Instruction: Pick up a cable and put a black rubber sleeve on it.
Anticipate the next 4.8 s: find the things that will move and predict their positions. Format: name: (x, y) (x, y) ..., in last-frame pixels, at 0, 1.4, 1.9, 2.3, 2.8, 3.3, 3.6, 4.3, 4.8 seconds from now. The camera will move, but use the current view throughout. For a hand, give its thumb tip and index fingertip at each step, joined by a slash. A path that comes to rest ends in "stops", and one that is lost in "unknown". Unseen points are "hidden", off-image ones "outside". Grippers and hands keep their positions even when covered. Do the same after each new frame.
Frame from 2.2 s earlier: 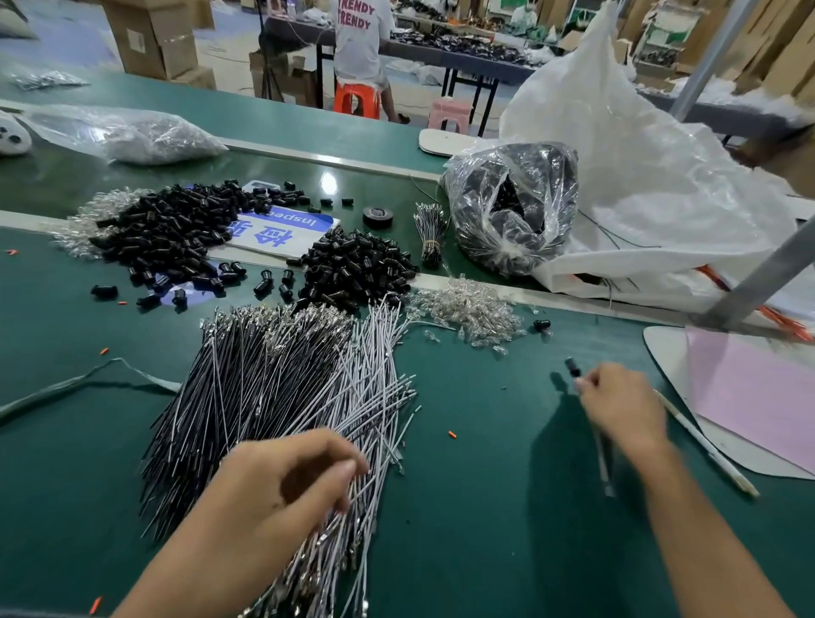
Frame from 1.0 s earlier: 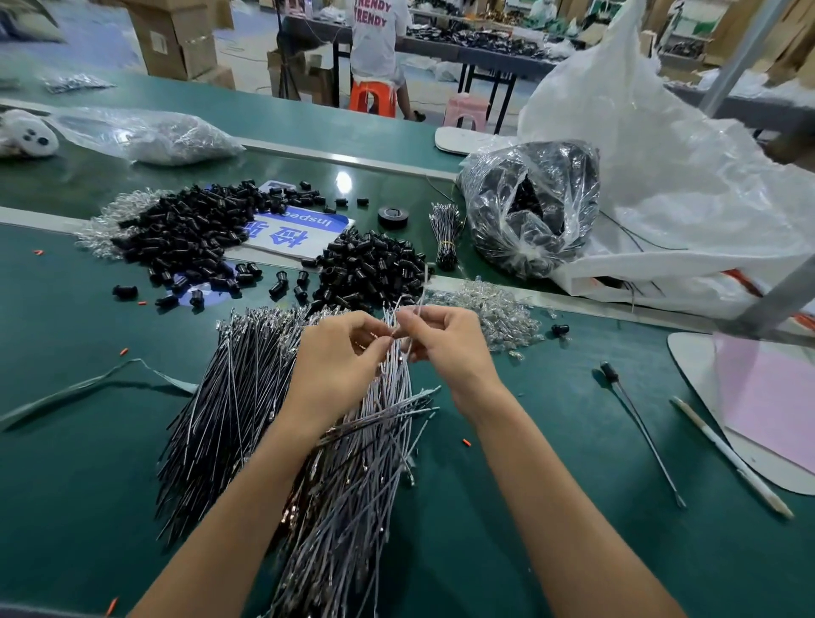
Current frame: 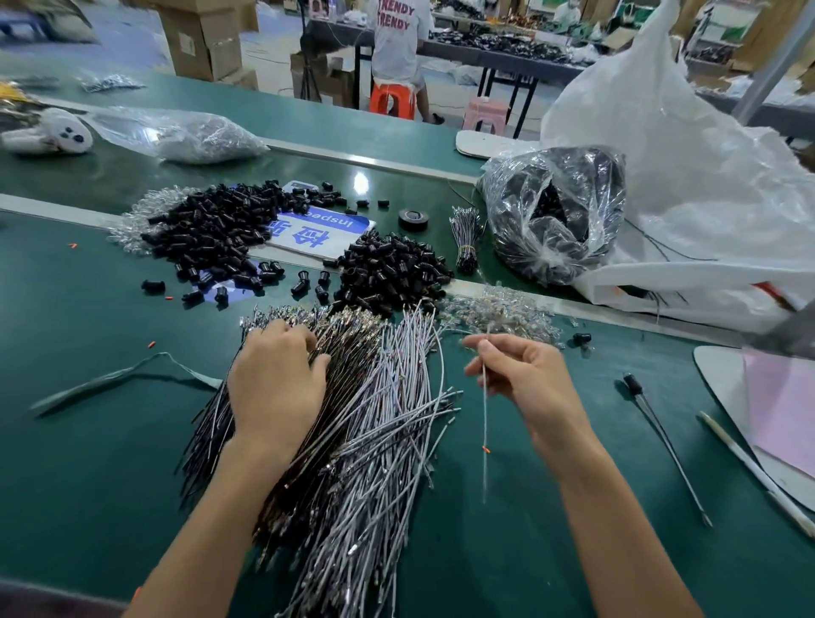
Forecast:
white wire: (485, 420) (418, 410) (466, 386) (493, 382) (484, 345) (499, 344) (500, 352) (514, 363) (519, 368)
black wire: hidden (402, 320) (473, 307) (469, 349) (481, 381) (495, 346) (496, 354) (513, 365) (519, 370)
left hand: (327, 349)/(313, 339) (382, 245)/(383, 235) (390, 306)/(389, 298) (470, 333)/(461, 311) (462, 312)/(468, 305) (473, 341)/(474, 318) (471, 345)/(471, 329) (438, 307)/(437, 293) (362, 292)/(374, 294)
right hand: (478, 346)/(463, 343) (396, 330)/(373, 327) (483, 315)/(472, 301) (462, 341)/(458, 346) (476, 334)/(469, 332) (469, 339)/(466, 314) (463, 355)/(460, 335) (480, 346)/(482, 356) (486, 350)/(489, 358)

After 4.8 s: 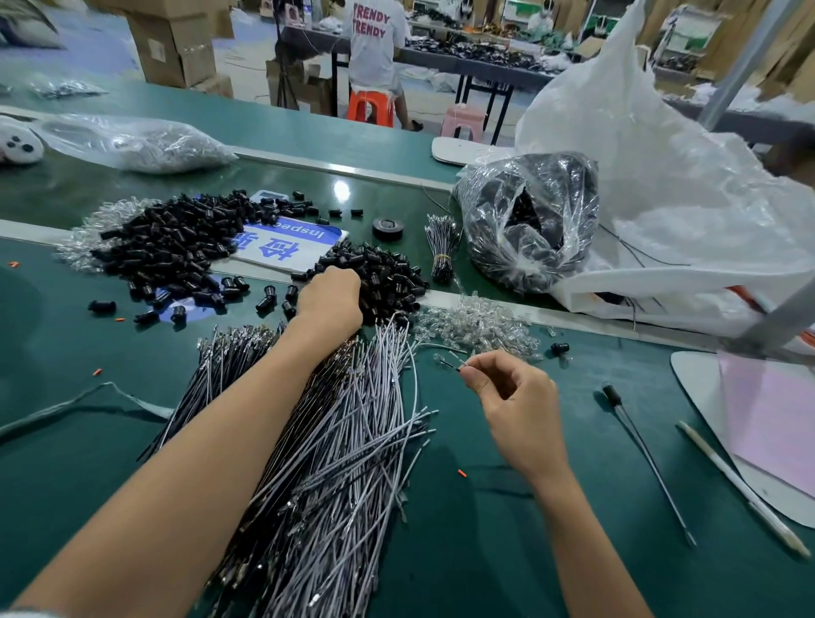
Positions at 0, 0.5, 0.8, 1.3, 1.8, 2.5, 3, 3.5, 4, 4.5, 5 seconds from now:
white wire: (494, 386) (492, 364) (478, 361) (484, 365) (484, 368) (484, 373) (482, 372) (474, 376) (476, 369) (478, 379) (467, 388)
black wire: (494, 389) (492, 367) (478, 363) (484, 367) (484, 370) (484, 376) (482, 374) (474, 379) (468, 379) (475, 381) (469, 386)
black rubber sleeve: hidden (423, 330) (428, 340) (431, 344) (437, 352) (440, 363) (436, 358) (435, 356) (432, 344) (434, 346) (438, 350)
left hand: (331, 308)/(343, 310) (418, 322)/(434, 319) (426, 344)/(433, 331) (430, 351)/(432, 332) (441, 363)/(441, 340) (444, 377)/(445, 354) (441, 371)/(439, 348) (429, 348)/(430, 337) (422, 343)/(423, 335) (423, 346)/(426, 333) (429, 350)/(431, 335)
right hand: (460, 367)/(461, 378) (460, 346)/(461, 351) (450, 347)/(450, 350) (453, 349)/(453, 346) (452, 348)/(453, 344) (451, 352)/(452, 349) (451, 348)/(452, 346) (442, 351)/(441, 342) (451, 352)/(450, 343) (448, 358)/(447, 353) (441, 358)/(445, 355)

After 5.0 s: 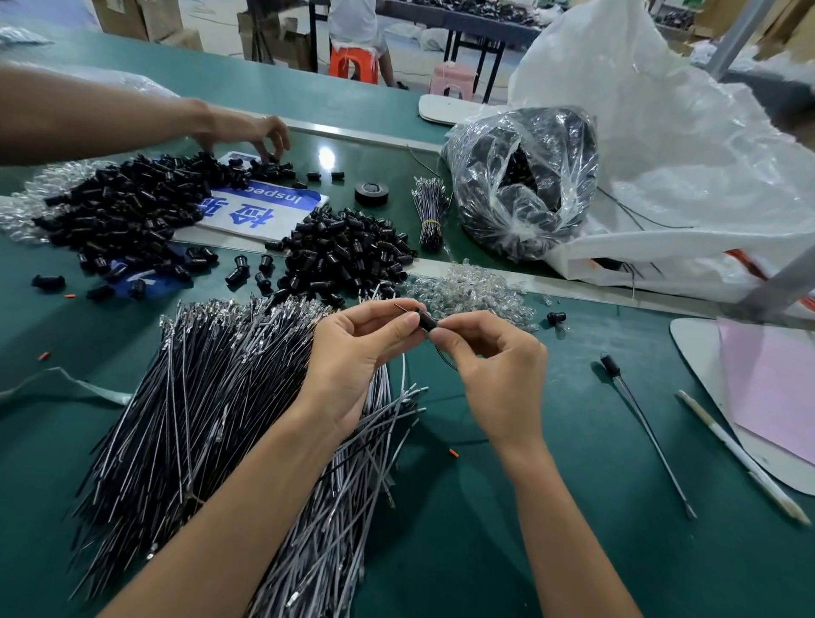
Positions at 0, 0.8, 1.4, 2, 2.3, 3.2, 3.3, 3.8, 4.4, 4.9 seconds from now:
white wire: (458, 363) (468, 353) (432, 319) (481, 299) (466, 341) (458, 374) (458, 377) (452, 380) (445, 379) (450, 374)
black wire: (461, 361) (468, 353) (432, 317) (490, 295) (469, 341) (462, 373) (460, 376) (459, 379) (457, 378) (455, 373)
black rubber sleeve: (427, 322) (427, 331) (446, 328) (567, 285) (458, 299) (435, 306) (433, 315) (432, 316) (436, 320) (430, 320)
left hand: (416, 322)/(418, 305) (424, 325)/(424, 317) (368, 280)/(373, 276) (403, 323)/(409, 314) (448, 304)/(453, 288) (441, 314)/(442, 295) (428, 301)/(437, 293) (422, 300)/(429, 289) (430, 312)/(435, 297) (428, 308)/(426, 298)
right hand: (430, 331)/(434, 328) (430, 343)/(431, 313) (438, 337)/(449, 324) (558, 286)/(542, 286) (456, 313)/(460, 293) (431, 330)/(432, 316) (431, 330)/(429, 318) (431, 332)/(429, 323) (428, 335)/(429, 335) (425, 337)/(423, 327)

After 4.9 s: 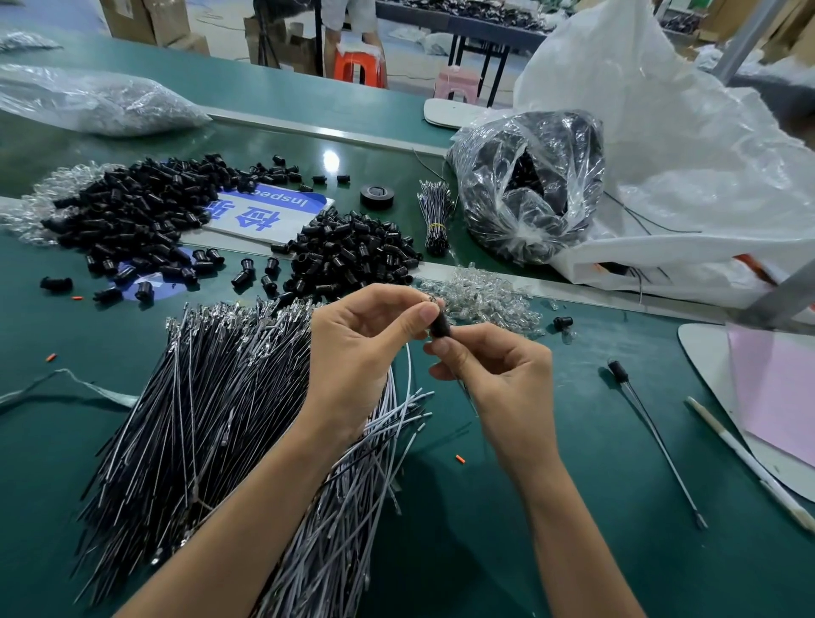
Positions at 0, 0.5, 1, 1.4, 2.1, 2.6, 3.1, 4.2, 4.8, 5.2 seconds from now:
white wire: (458, 380) (456, 379) (461, 379) (458, 378) (438, 360) (396, 332) (406, 372) (383, 378) (391, 372) (396, 379)
black wire: (463, 378) (465, 382) (465, 380) (461, 378) (440, 360) (393, 332) (409, 369) (383, 380) (391, 375) (395, 382)
black rubber sleeve: (438, 325) (438, 328) (439, 330) (436, 328) (415, 302) (384, 283) (435, 330) (439, 349) (448, 345) (453, 354)
left hand: (436, 313)/(435, 303) (438, 315)/(432, 310) (435, 317)/(437, 299) (434, 314)/(441, 301) (433, 311)/(434, 284) (381, 282)/(384, 265) (430, 329)/(427, 316) (433, 361)/(442, 339) (437, 352)/(440, 336) (443, 357)/(445, 343)
right hand: (432, 342)/(431, 332) (439, 347)/(432, 334) (442, 348)/(433, 331) (435, 344)/(431, 328) (426, 342)/(422, 346) (380, 337)/(380, 340) (524, 351)/(526, 347) (455, 348)/(450, 334) (461, 343)/(454, 322) (475, 352)/(462, 343)

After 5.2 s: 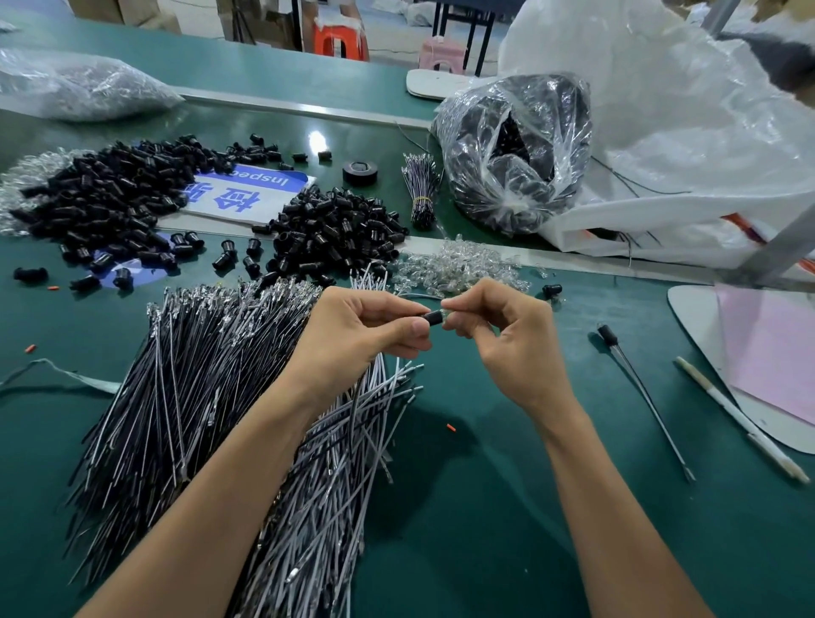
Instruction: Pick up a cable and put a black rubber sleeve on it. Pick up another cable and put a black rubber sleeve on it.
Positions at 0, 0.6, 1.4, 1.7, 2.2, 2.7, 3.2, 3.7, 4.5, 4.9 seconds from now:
white wire: (376, 347) (372, 335) (621, 354) (649, 394) (660, 399) stops
black wire: (376, 349) (372, 337) (623, 354) (648, 397) (657, 399) stops
black rubber sleeve: (433, 317) (426, 324) (609, 284) (607, 331) (637, 333) stops
white wire: hidden hidden hidden hidden hidden hidden (338, 345) (422, 364) (405, 368) (445, 335)
black wire: hidden hidden hidden hidden hidden hidden hidden hidden (377, 267) (454, 300)
left hand: (428, 327)/(430, 312) (416, 329)/(425, 314) (401, 286)/(409, 275) (334, 249)/(336, 235) (282, 284)/(291, 280) (324, 382)/(310, 392) (347, 358)/(340, 361) (277, 328)/(275, 333) (371, 287)/(398, 246) (417, 325)/(426, 317)
right hand: (462, 322)/(448, 312) (434, 336)/(431, 314) (609, 265)/(586, 278) (593, 313)/(603, 317) (356, 362)/(343, 351) (336, 358)/(342, 367) (333, 320)/(328, 328) (455, 270)/(438, 279) (422, 290)/(397, 290) (476, 268)/(455, 262)

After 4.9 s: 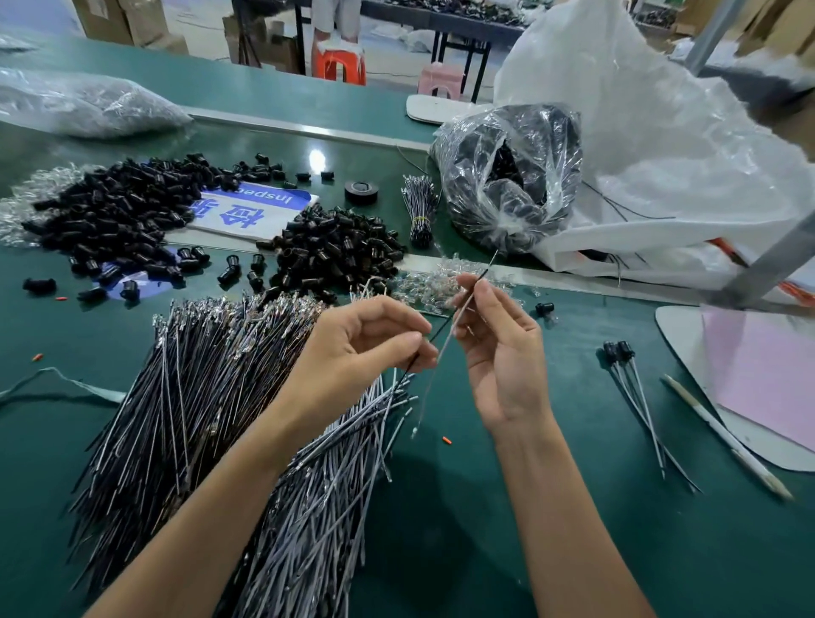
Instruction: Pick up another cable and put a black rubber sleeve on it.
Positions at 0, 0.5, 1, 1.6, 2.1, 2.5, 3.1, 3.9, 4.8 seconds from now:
white wire: (443, 350) (474, 342) (486, 351) (489, 352) (491, 357) (481, 372) (485, 360) (484, 361) (476, 359)
black wire: (452, 317) (478, 334) (486, 349) (489, 350) (490, 354) (481, 369) (485, 358) (484, 359) (476, 362)
left hand: (417, 340)/(426, 333) (418, 347)/(417, 343) (446, 333)/(451, 327) (438, 325)/(440, 325) (335, 271)/(351, 262) (333, 274)/(348, 270) (316, 266)/(336, 260) (315, 237)/(318, 232) (412, 340)/(415, 321)
right hand: (473, 287)/(453, 281) (495, 276)/(483, 272) (445, 338)/(441, 338) (447, 343)/(448, 339) (456, 335)/(453, 331) (447, 344)/(444, 342) (448, 341)/(445, 339) (447, 340)/(445, 339) (433, 346)/(441, 340)

